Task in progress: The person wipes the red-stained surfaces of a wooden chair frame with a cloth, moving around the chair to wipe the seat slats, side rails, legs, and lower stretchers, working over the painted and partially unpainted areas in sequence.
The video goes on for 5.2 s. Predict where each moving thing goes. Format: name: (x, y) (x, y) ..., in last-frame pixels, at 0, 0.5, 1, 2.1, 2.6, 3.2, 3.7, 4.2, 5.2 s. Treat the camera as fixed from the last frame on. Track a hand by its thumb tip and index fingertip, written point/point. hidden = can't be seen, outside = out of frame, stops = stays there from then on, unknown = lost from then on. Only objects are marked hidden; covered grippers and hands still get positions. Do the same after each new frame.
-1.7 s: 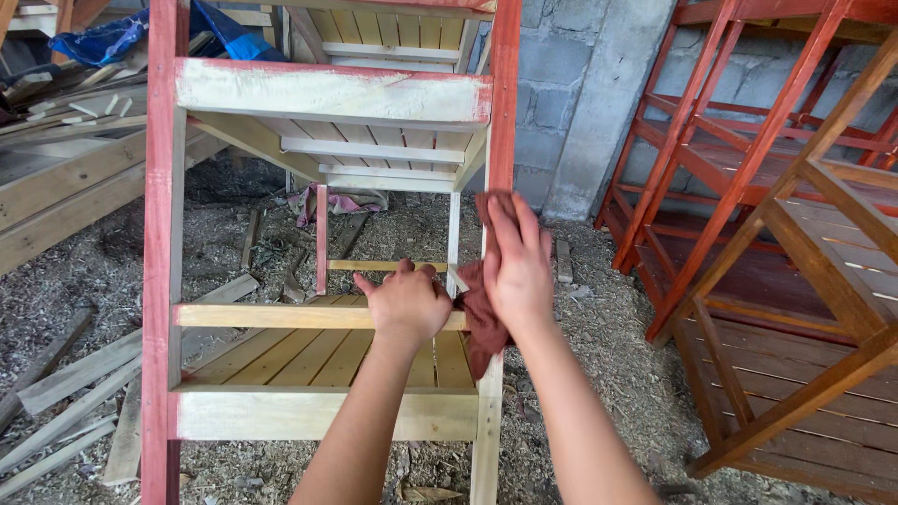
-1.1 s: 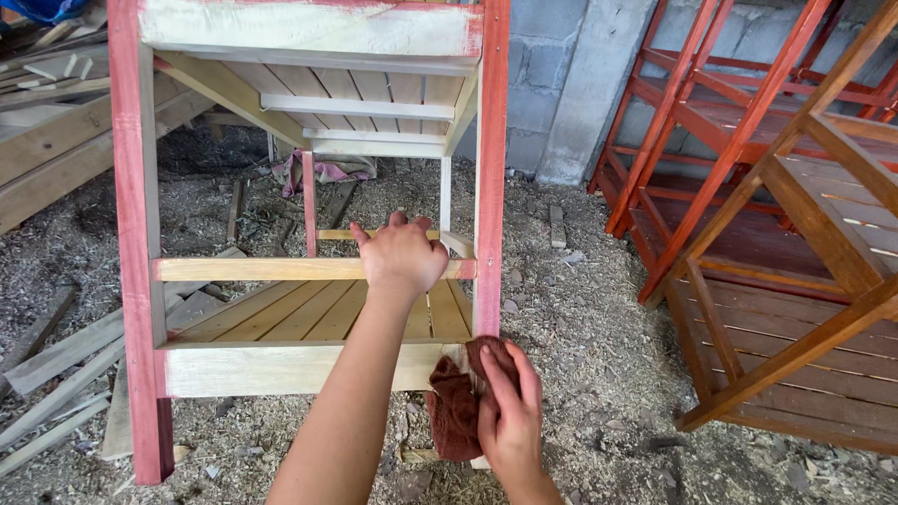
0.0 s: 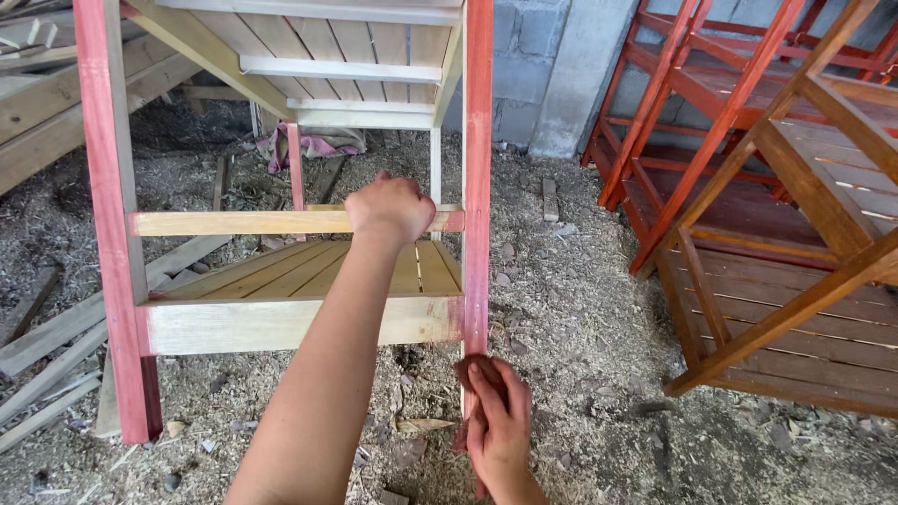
reddish-brown cloth: (473, 400) (461, 341) (457, 361) (470, 416) (468, 401) (513, 388) (465, 381) (466, 277) (471, 490)
partly red-stained wooden slatted frame: (302, 203) (299, 199) (300, 201) (296, 208) (298, 208) (300, 208) (295, 220) (294, 228) (294, 220)
left hand: (421, 198)/(411, 201) (416, 189)/(403, 192) (407, 230)/(410, 190) (414, 276)/(416, 252) (414, 275)/(416, 255) (405, 276)/(409, 258) (401, 285)/(405, 267) (402, 295)/(406, 275) (395, 289)/(401, 270)
right hand: (479, 400)/(475, 366) (462, 274)/(486, 234) (458, 300)/(481, 270) (471, 392)/(468, 366) (473, 357)/(469, 331) (531, 327)/(538, 303) (467, 302)/(473, 269) (470, 173)/(485, 140) (465, 416)/(465, 393)

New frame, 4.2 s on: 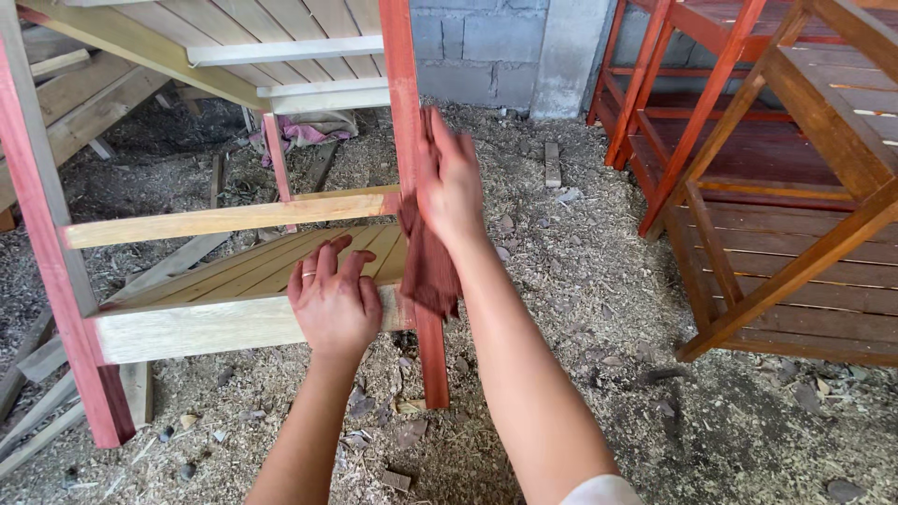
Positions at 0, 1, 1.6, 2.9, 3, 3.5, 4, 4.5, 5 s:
reddish-brown cloth: (428, 252) (454, 470) (448, 338) (454, 344) (451, 378) (482, 430) (413, 324) (415, 323) (426, 309)
partly red-stained wooden slatted frame: (236, 217) (234, 209) (232, 220) (237, 220) (236, 217) (244, 201) (255, 207) (252, 209) (246, 200)
left hand: (364, 277)/(368, 256) (356, 272)/(362, 250) (355, 282)/(361, 259) (365, 278)/(367, 256) (366, 275)/(368, 256) (375, 259)/(375, 242) (386, 260)/(385, 223) (408, 266)/(392, 223) (418, 271)/(413, 248)
right hand: (418, 138)/(431, 98) (447, 396)/(446, 372) (433, 265)/(434, 253) (444, 290)/(445, 274) (448, 326)/(449, 307) (498, 380)/(489, 366) (433, 287)/(445, 243) (447, 291)/(458, 262) (471, 281)/(459, 275)

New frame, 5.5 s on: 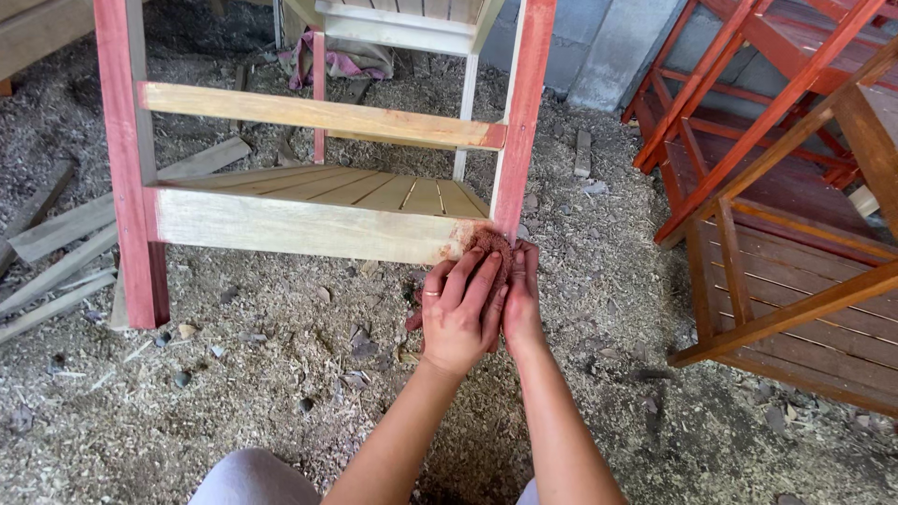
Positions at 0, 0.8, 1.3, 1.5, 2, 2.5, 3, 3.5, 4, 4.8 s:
reddish-brown cloth: (480, 267) (466, 344) (471, 343) (470, 342) (468, 356) (454, 348) (471, 373) (478, 355) (478, 351) (439, 403)
partly red-stained wooden slatted frame: (326, 116) (333, 90) (335, 102) (329, 103) (326, 117) (323, 109) (335, 104) (339, 110) (339, 108) (335, 128)
left hand: (500, 289)/(495, 257) (482, 251)/(481, 245) (482, 263)/(476, 261) (478, 254)/(477, 256) (471, 282)/(469, 279) (464, 303)/(465, 287) (472, 311)/(469, 300) (473, 302)/(472, 291) (474, 301)/(472, 287) (458, 361)/(456, 347)
right hand: (521, 252)/(505, 246) (528, 231)/(509, 215) (527, 241)/(510, 223) (522, 248)/(507, 226) (517, 258)/(503, 238) (517, 251)/(502, 232) (526, 250)/(511, 232) (528, 254)/(518, 233) (529, 255)/(516, 232) (519, 270)/(511, 244)

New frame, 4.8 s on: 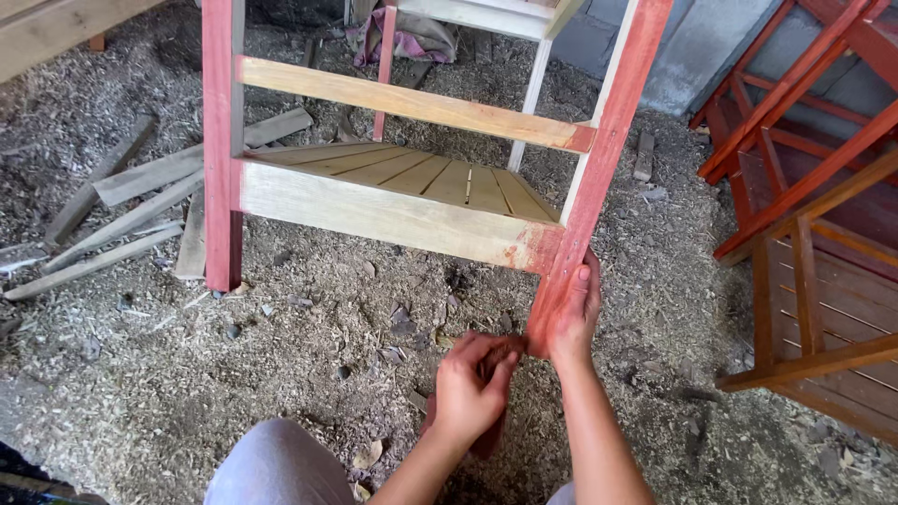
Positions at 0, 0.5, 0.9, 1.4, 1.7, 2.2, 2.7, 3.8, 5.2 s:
reddish-brown cloth: (488, 393) (548, 272) (566, 293) (553, 285) (544, 297) (528, 281) (546, 347) (525, 356) (543, 381)
partly red-stained wooden slatted frame: (414, 104) (418, 117) (414, 119) (414, 119) (409, 130) (407, 123) (404, 125) (411, 108) (396, 99)
left hand: (512, 354)/(511, 339) (642, 212)/(590, 168) (594, 237)/(574, 193) (535, 211)/(536, 178) (533, 224)/(537, 187) (494, 219)/(509, 187) (490, 221)/(508, 190) (502, 205)/(517, 179) (484, 198)/(497, 182)
right hand: (585, 269)/(577, 241) (559, 276)/(577, 239) (572, 265)/(564, 237) (572, 267)/(570, 236) (610, 293)/(637, 239) (503, 290)/(554, 247) (546, 333)/(595, 314) (551, 323)/(577, 281) (550, 312)/(531, 294)

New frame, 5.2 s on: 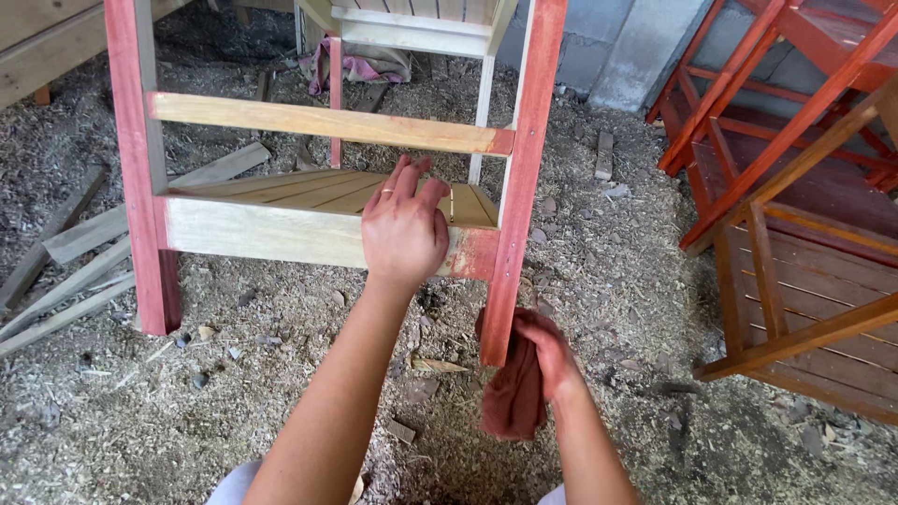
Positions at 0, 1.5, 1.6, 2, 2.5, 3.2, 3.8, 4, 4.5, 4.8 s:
reddish-brown cloth: (514, 386) (519, 352) (516, 355) (502, 427) (505, 357) (544, 288) (476, 256) (475, 258) (487, 254) (517, 66)
partly red-stained wooden slatted frame: (331, 123) (339, 120) (337, 118) (336, 116) (331, 115) (344, 120) (340, 108) (352, 95) (375, 80) (372, 72)
left hand: (431, 212)/(442, 194) (440, 205)/(449, 192) (437, 205)/(446, 191) (436, 202)/(446, 190) (433, 203)/(442, 189) (442, 204)/(451, 188) (429, 213)/(437, 202) (380, 152)/(384, 143) (392, 153)/(385, 140) (392, 162)/(385, 147)
right hand: (513, 316)/(494, 300) (536, 275)/(508, 278) (534, 275)/(505, 279) (506, 362)/(492, 364) (522, 284)/(496, 283) (591, 221)/(563, 197) (461, 162)/(472, 133) (464, 176)/(471, 146) (514, 148)/(519, 121) outside

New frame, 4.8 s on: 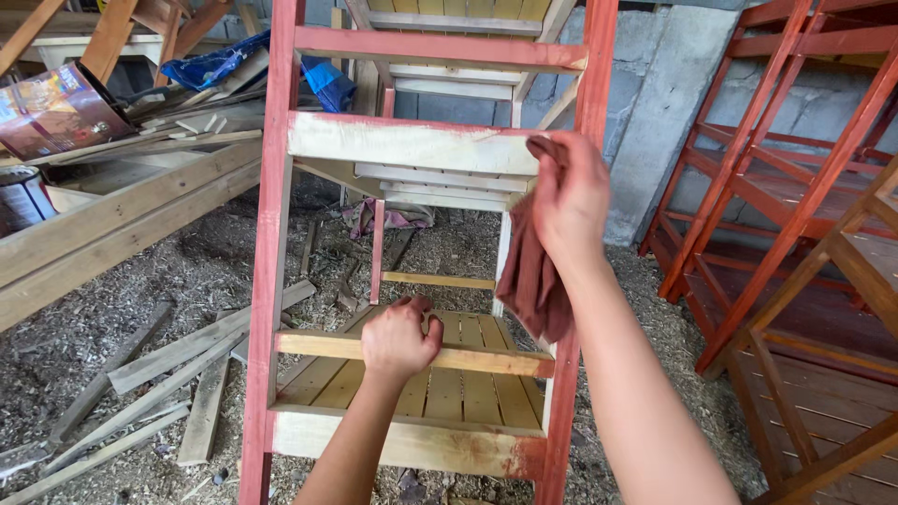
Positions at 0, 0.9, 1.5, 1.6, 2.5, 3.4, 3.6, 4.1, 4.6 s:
reddish-brown cloth: (533, 260) (521, 259) (508, 273) (544, 280) (535, 310) (527, 315) (511, 311) (512, 312) (471, 286)
partly red-stained wooden slatted frame: (421, 252) (427, 230) (424, 235) (425, 239) (423, 246) (418, 252) stops
left hand: (434, 318)/(428, 306) (485, 205)/(463, 129) (478, 217)/(464, 142) (481, 218)/(466, 147) (481, 227)/(470, 156) (474, 230)/(465, 160) (478, 229)/(468, 159) (480, 229)/(471, 158) (480, 219)/(472, 158)
right hand: (546, 158)/(553, 138) (529, 197)/(534, 157) (561, 209)/(573, 166) (577, 219)/(604, 183) (577, 227)/(597, 208) (551, 237)/(564, 216) (556, 237)/(561, 218) (527, 225)/(533, 207) (498, 216)/(507, 200)

